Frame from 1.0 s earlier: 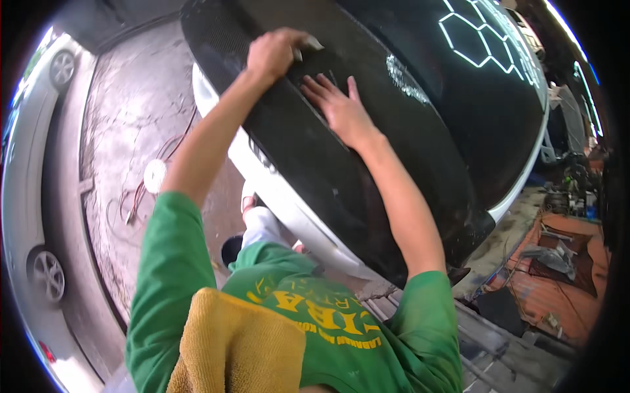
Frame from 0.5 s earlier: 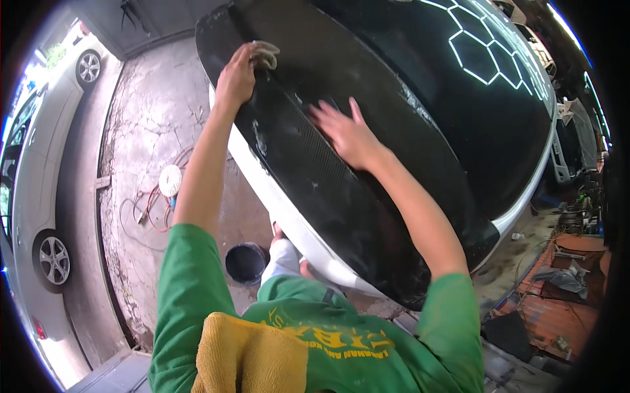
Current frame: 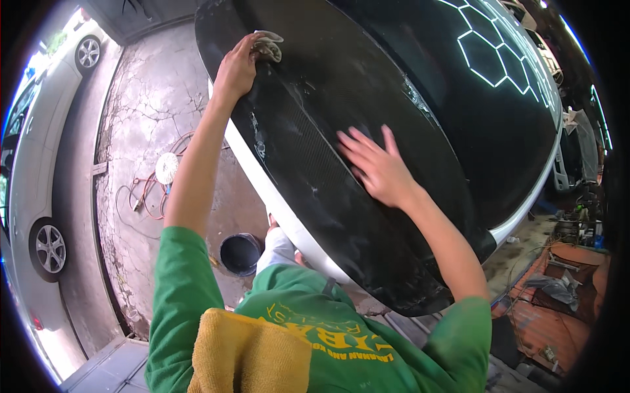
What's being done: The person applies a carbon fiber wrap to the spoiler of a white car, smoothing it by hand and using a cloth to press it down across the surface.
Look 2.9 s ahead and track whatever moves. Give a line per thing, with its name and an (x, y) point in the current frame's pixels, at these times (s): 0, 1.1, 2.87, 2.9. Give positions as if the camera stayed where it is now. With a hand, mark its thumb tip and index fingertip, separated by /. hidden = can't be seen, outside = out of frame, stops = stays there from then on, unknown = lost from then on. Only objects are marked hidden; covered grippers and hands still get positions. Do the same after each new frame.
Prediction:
grey cloth rag: (267, 45) (269, 49) (238, 43) (241, 42)
small dark blue sanding pad: hidden (349, 117) (319, 87) (314, 75)
left hand: (255, 51)/(260, 33) (256, 54)/(258, 33) (215, 55)/(213, 42) (216, 53)/(214, 40)
right hand: (354, 168)/(343, 146) (340, 149)/(329, 121) (314, 116)/(303, 93) (305, 102)/(296, 79)

